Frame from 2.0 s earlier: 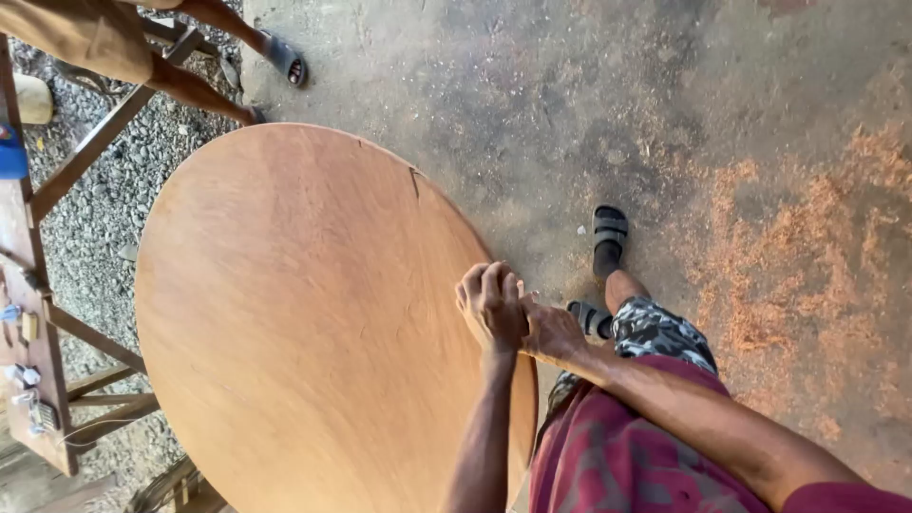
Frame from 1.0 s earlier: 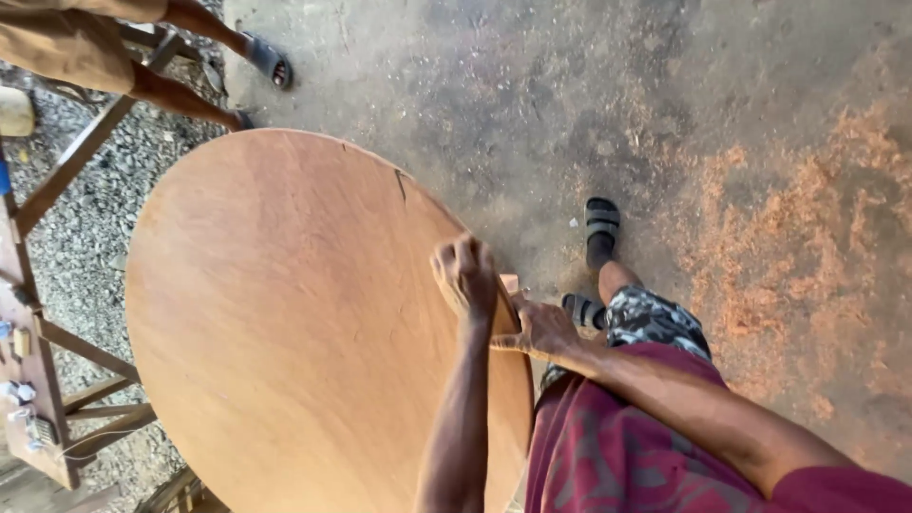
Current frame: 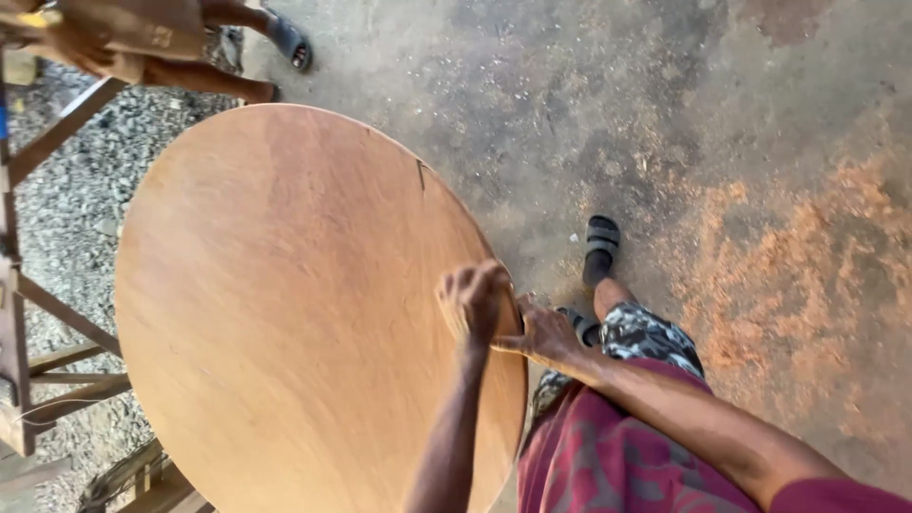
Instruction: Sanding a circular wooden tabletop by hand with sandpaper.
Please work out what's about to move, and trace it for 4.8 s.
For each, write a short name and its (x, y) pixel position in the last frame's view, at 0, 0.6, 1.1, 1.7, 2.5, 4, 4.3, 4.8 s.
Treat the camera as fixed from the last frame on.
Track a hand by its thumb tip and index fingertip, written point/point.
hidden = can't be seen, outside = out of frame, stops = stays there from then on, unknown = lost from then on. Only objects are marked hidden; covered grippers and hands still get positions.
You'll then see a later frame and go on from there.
small folded sandpaper piece: (492, 271) (447, 277) (416, 447) (400, 380) (412, 436) (397, 440) (379, 406) (400, 427)
larger folded sandpaper with pale backing: hidden hidden (481, 229) (474, 225) (488, 197) (485, 183) stops
left hand: (492, 272)/(490, 261) (449, 280)/(450, 285) (419, 447)/(407, 444) (402, 382)/(399, 379) (423, 430)/(415, 430) (396, 433)/(399, 437) (384, 395)/(383, 401) (403, 415)/(401, 430)
right hand: (492, 346)/(517, 298) (491, 337)/(519, 292) (449, 238)/(488, 219) (447, 235)/(474, 218) (453, 211)/(481, 206) (454, 197)/(483, 196) (454, 194)/(481, 190) (451, 192)/(480, 190)

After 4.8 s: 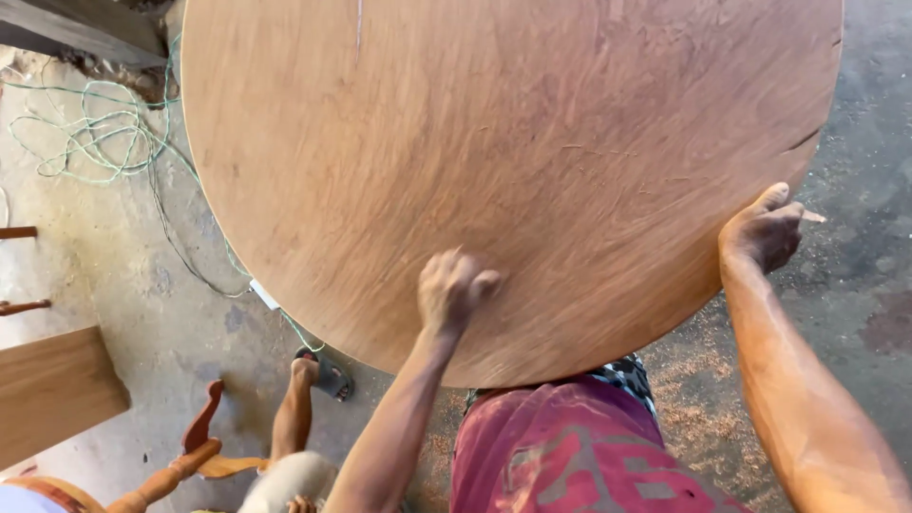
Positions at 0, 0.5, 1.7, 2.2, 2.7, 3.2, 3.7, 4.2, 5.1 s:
small folded sandpaper piece: (477, 271) (514, 253) (471, 331) (475, 347) (487, 337) (478, 348) (554, 305) (573, 255) (640, 147)
left hand: (496, 268)/(472, 272) (525, 255)/(501, 257) (481, 339)/(460, 334) (488, 355)/(465, 354) (493, 340)/(482, 340) (480, 350)/(465, 350) (560, 305)/(547, 305) (573, 255)/(557, 257) (640, 139)/(621, 139)

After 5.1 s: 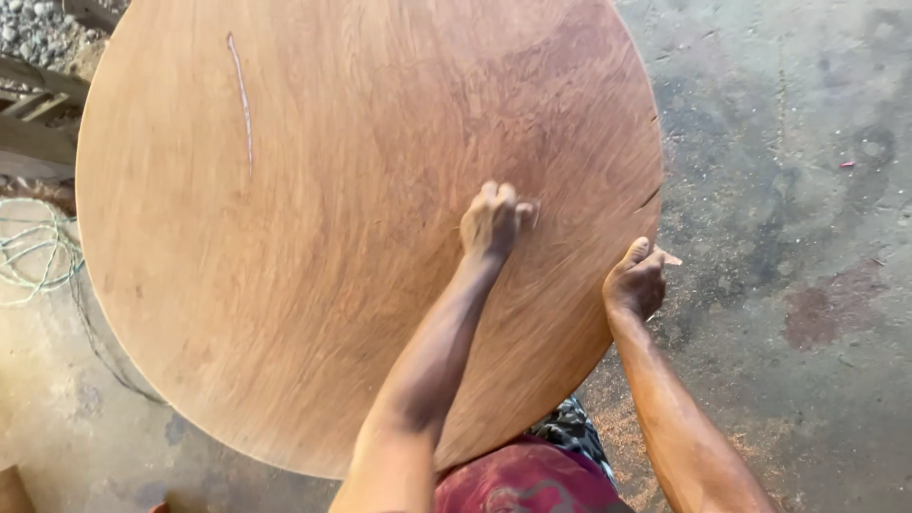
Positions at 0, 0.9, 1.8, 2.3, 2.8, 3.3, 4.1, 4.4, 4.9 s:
small folded sandpaper piece: (523, 211) (548, 200) (564, 248) (590, 220) (568, 215) (617, 172) (645, 115) (550, 273) (423, 332)
larger folded sandpaper with pale backing: (670, 258) (671, 244) (664, 260) (663, 251) (663, 265) (658, 266) (657, 240) (659, 263) (667, 261)
left hand: (522, 204)/(506, 205) (545, 194)/(529, 200) (570, 244)/(555, 243) (595, 215)/(578, 217) (566, 208)/(553, 208) (624, 157)/(609, 162) (644, 140)/(629, 145) (557, 265)/(541, 276) (424, 334)/(418, 342)
right hand: (644, 236)/(650, 247) (646, 233)/(655, 246) (642, 237)/(646, 251) (639, 239)/(646, 253) (639, 247)/(647, 257) (635, 248)/(640, 263) (640, 250)/(646, 263) (634, 244)/(636, 260) (636, 236)/(642, 257)

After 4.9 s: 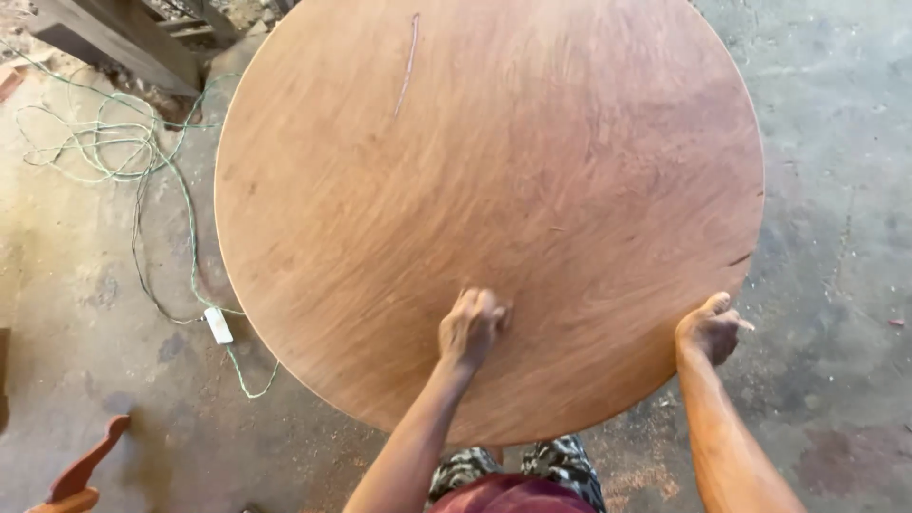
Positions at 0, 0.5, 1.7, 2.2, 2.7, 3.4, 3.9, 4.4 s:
small folded sandpaper piece: (499, 308) (476, 320) (368, 369) (406, 352) (445, 344) (479, 315) (449, 344) (449, 351)
larger folded sandpaper with pale backing: (745, 325) (740, 323) (625, 314) (628, 309) (630, 305) (631, 304) (638, 310) (637, 311)
left hand: (499, 310)/(491, 315) (486, 317)/(471, 322) (379, 355)/(367, 357) (415, 343)/(403, 346) (448, 347)/(436, 344) (481, 313)/(468, 309) (451, 344)/(433, 335) (456, 348)/(433, 339)
right hand: (723, 291)/(717, 315) (720, 291)/(721, 316) (568, 304)/(622, 298) (573, 301)/(623, 297) (575, 299)/(627, 295) (573, 301)/(626, 295) (578, 300)/(628, 294) (577, 304)/(631, 302)

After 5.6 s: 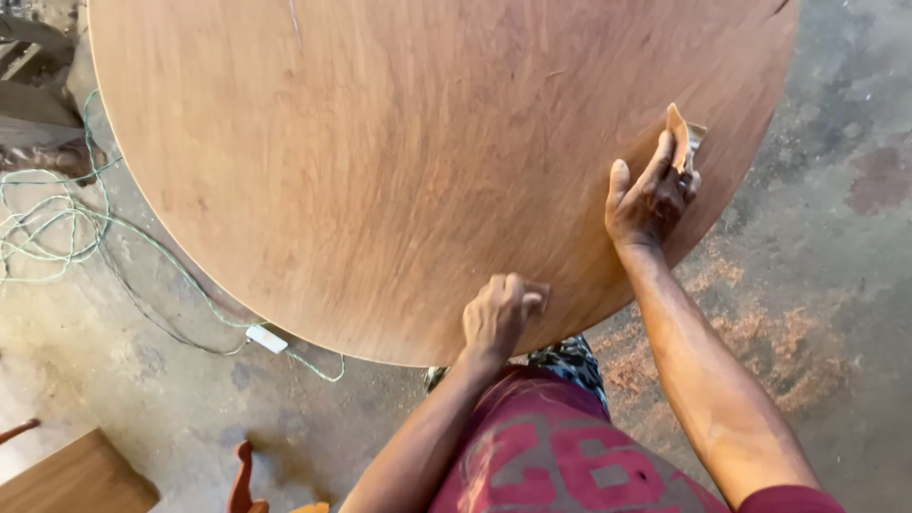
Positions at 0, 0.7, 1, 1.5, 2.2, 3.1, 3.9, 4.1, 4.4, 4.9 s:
small folded sandpaper piece: (534, 296) (496, 263) (436, 320) (429, 262) (469, 223) (515, 181) (524, 61) (505, 108) (509, 98) (510, 85)
left hand: (536, 289)/(517, 287) (498, 269)/(478, 271) (437, 317)/(418, 324) (431, 261)/(417, 264) (461, 228)/(450, 224) (518, 172)/(498, 180) (526, 60)/(502, 63) (509, 105)/(480, 115) (513, 90)/(483, 94) (514, 85)/(487, 92)

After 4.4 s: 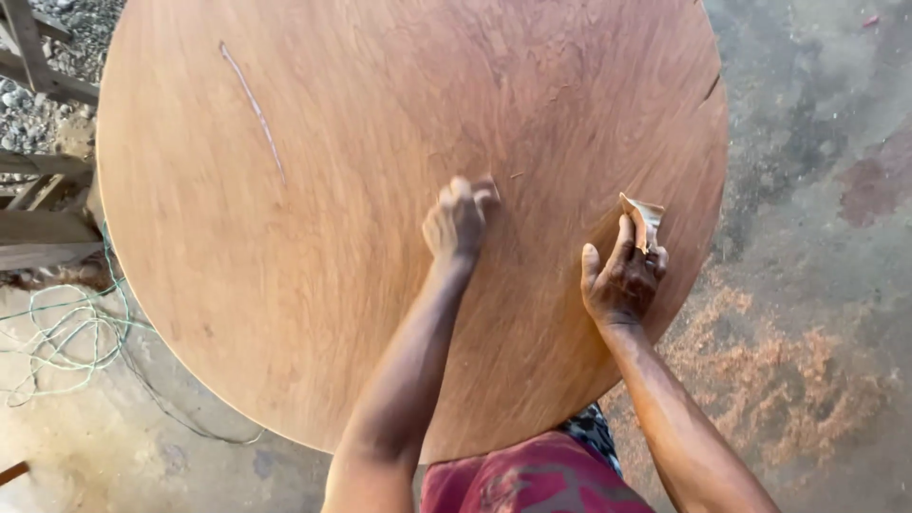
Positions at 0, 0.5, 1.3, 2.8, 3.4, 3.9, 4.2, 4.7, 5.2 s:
small folded sandpaper piece: (484, 190) (483, 177) (511, 188) (488, 316) (498, 346) (542, 187) (489, 309) (496, 302) (487, 342)
larger folded sandpaper with pale backing: (643, 222) (642, 213) (639, 223) (636, 212) (593, 277) (596, 278) (562, 317) (541, 367) (546, 365)
left hand: (487, 182)/(460, 189) (487, 178)/(463, 186) (515, 181)/(492, 188) (489, 314)/(469, 319) (500, 349)/(482, 354) (545, 196)/(529, 198) (491, 312)/(481, 311) (498, 304)/(480, 305) (492, 346)/(471, 351)
right hand: (586, 243)/(628, 209) (584, 242)/(626, 207) (584, 245)/(627, 212) (580, 242)/(624, 208) (555, 304)/(577, 274) (568, 312)/(586, 283) (534, 357)/(546, 327) (511, 413)/(531, 391) (544, 396)/(547, 379)

